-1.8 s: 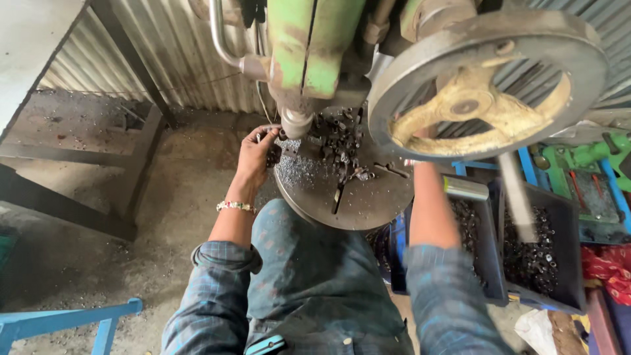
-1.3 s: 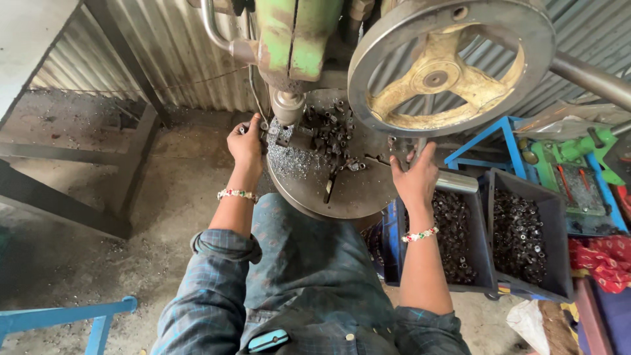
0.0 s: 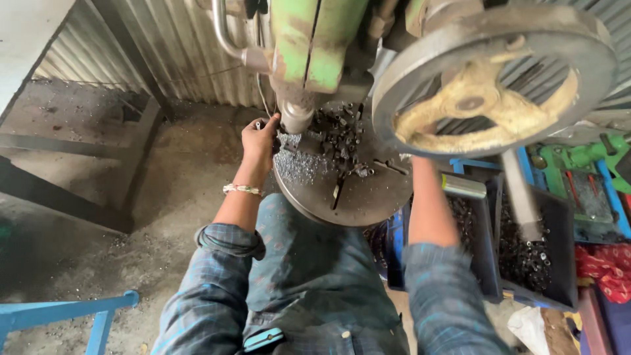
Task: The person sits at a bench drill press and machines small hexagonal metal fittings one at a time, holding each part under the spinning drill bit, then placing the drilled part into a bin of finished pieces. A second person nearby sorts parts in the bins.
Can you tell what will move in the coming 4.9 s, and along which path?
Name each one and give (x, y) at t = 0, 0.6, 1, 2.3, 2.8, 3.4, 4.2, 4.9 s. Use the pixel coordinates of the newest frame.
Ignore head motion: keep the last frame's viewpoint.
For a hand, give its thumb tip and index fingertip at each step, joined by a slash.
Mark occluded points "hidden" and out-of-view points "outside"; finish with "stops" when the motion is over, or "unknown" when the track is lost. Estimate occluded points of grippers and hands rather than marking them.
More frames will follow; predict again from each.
steel drill press feed lever: (430, 89) (437, 129) (435, 127) (434, 136) (433, 106) (441, 135) (440, 123) (440, 128)
handful of dark metal fittings: (269, 135) (286, 186) (357, 165) (266, 143) (268, 141) (266, 141) (266, 145) (294, 160)
left hand: (273, 111)/(272, 120) (295, 168)/(290, 167) (371, 171)/(369, 168) (275, 129)/(278, 125) (279, 130)/(278, 123) (273, 126)/(272, 121) (266, 121)/(264, 131) (291, 143)/(292, 143)
right hand: (401, 105)/(420, 91) (406, 163)/(435, 152) (405, 163)/(431, 156) (407, 161)/(430, 153) (405, 103)/(431, 90) (406, 172)/(434, 166) (404, 165)/(431, 160) (403, 164)/(432, 150)

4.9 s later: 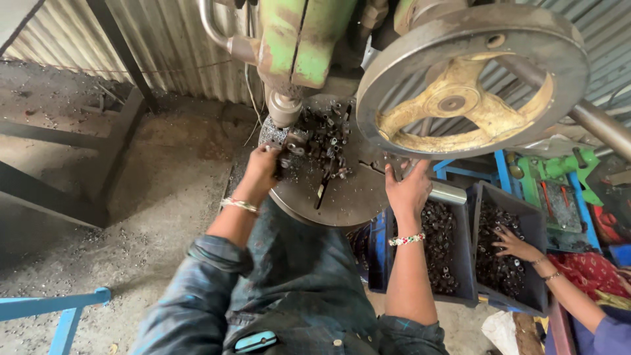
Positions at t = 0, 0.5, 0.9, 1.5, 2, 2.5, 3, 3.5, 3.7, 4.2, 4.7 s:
steel drill press feed lever: (425, 133) (424, 132) (425, 129) (425, 130) (425, 132) (426, 134) (429, 152) (415, 139) (411, 129) (417, 152) (429, 153)
handful of dark metal fittings: (279, 158) (249, 139) (247, 125) (256, 136) (255, 138) (253, 139) (252, 136) (242, 139) (250, 136) (254, 138) (257, 143)
left hand: (277, 141)/(278, 141) (249, 115)/(248, 122) (255, 112)/(251, 119) (265, 114)/(262, 121) (267, 116)/(263, 122) (261, 112)/(259, 118) (255, 105)/(252, 111) (244, 114)/(253, 115) (243, 115)/(253, 117) (241, 112)/(250, 118) (251, 114)/(259, 120)
right hand: (387, 167)/(416, 155) (387, 165)/(415, 155) (387, 166)/(416, 154) (389, 166)/(415, 157) (392, 101)/(420, 95) (391, 171)/(420, 159) (401, 187)/(424, 188) (397, 192)/(420, 193) (395, 193)/(419, 190) (397, 189)/(420, 190) (402, 186)/(425, 192)

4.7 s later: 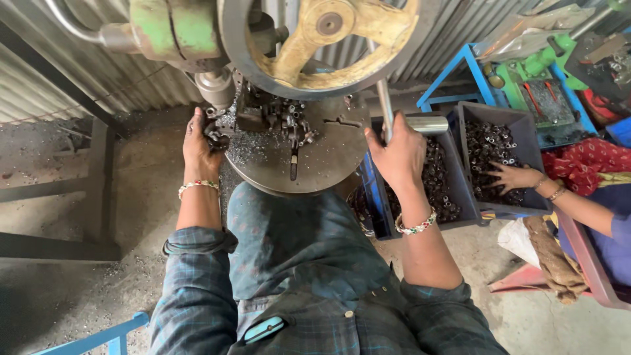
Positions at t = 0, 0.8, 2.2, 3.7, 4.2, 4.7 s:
steel drill press feed lever: (382, 89) (380, 87) (334, 82) (371, 79) (378, 78) (380, 78)
handful of dark metal fittings: (213, 134) (200, 114) hidden hidden hidden hidden
handful of dark metal fittings: hidden hidden hidden (299, 127) (208, 153) (210, 127)
left hand: (196, 106)/(207, 110) (182, 81)/(193, 91) (486, 147)/(456, 154) (313, 140)/(313, 133) (206, 150)/(202, 142) (204, 109)/(209, 111)
right hand: (366, 130)/(390, 129) (364, 132)/(388, 131) (332, 139)/(354, 112) (353, 124)/(377, 114) (359, 121)/(382, 115) (360, 121)/(383, 114)

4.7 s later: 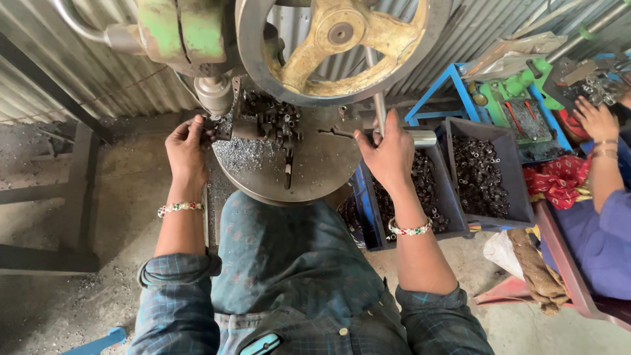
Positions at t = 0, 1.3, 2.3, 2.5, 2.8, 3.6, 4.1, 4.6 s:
steel drill press feed lever: (377, 91) hidden (366, 90) (365, 90) (353, 79) (364, 89) (356, 90) (360, 86)
handful of dark metal fittings: (204, 135) (205, 130) (200, 134) (197, 131) (202, 135) (145, 153) (289, 129) (293, 151)
left hand: (199, 116)/(203, 119) (202, 122)/(202, 115) (191, 118)/(193, 127) (197, 115)/(193, 125) (201, 115)/(202, 123) (120, 137)/(124, 140) (313, 137)/(302, 123) (301, 155)/(299, 148)
right hand: (356, 133)/(379, 126) (332, 55)/(348, 31) (338, 127)/(365, 112) (341, 128)/(363, 116) (326, 100)/(345, 80) (343, 130)/(369, 114) (340, 126)/(361, 116) (341, 125)/(367, 107)

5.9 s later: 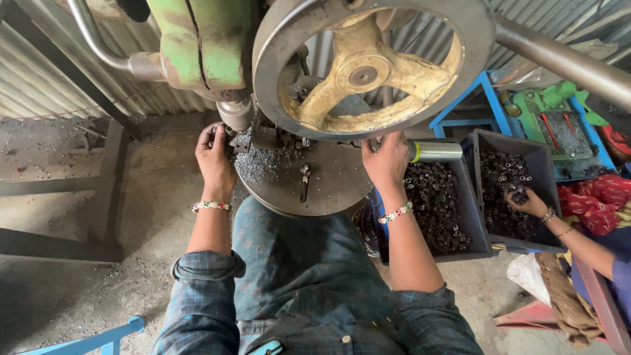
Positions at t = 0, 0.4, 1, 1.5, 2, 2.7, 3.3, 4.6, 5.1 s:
steel drill press feed lever: (396, 104) (392, 101) (386, 97) (384, 99) (385, 97) (386, 93) (383, 102) hidden (385, 97)
handful of dark metal fittings: (223, 141) (222, 141) (201, 141) (216, 136) (225, 145) (163, 163) (293, 163) (210, 139) (195, 134)
left hand: (218, 126)/(220, 123) (222, 126)/(225, 126) (190, 123)/(192, 135) (218, 114)/(220, 127) (224, 119)/(222, 129) (145, 147)/(151, 151) (308, 163)/(296, 159) (222, 128)/(223, 126) (200, 122)/(202, 126)
right hand: (365, 140)/(386, 127) (355, 66)/(368, 54) (361, 144)/(387, 123) (361, 141)/(387, 119) (349, 83)/(375, 60) (364, 143)/(391, 127) (363, 137)/(389, 119) (348, 84)/(364, 67) (354, 125)/(366, 112)

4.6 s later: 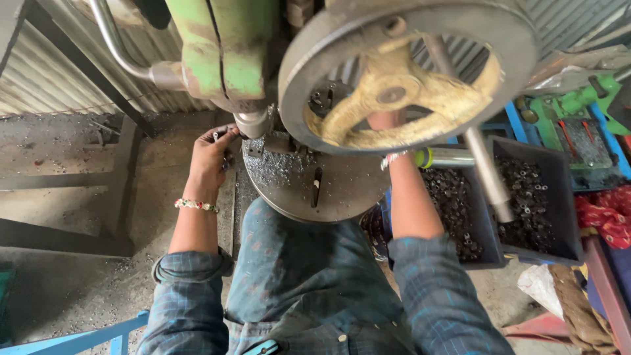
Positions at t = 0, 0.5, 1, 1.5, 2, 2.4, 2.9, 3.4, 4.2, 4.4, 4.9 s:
handful of dark metal fittings: (223, 141) (209, 136) (219, 137) (228, 144) (230, 137) (200, 180) (320, 103) (313, 156) (220, 147) (216, 139) (222, 135)
left hand: (235, 130)/(236, 129) (214, 124)/(216, 128) (225, 119)/(224, 133) (237, 126)/(236, 136) (237, 116)/(237, 127) (192, 162)/(189, 162) (349, 115)/(339, 99) (320, 139)/(320, 139) (237, 145)/(224, 137) (234, 139)/(227, 137) (238, 130)/(236, 129)
right hand: (363, 89)/(380, 72) (368, 130)/(380, 117) (375, 150)/(402, 138) (368, 134)/(378, 120) (372, 83)/(384, 70) (378, 146)/(400, 142) (374, 134)/(393, 137) (375, 132)/(392, 136) (379, 130)/(394, 132) (379, 130)/(392, 130) (366, 104)/(384, 94)

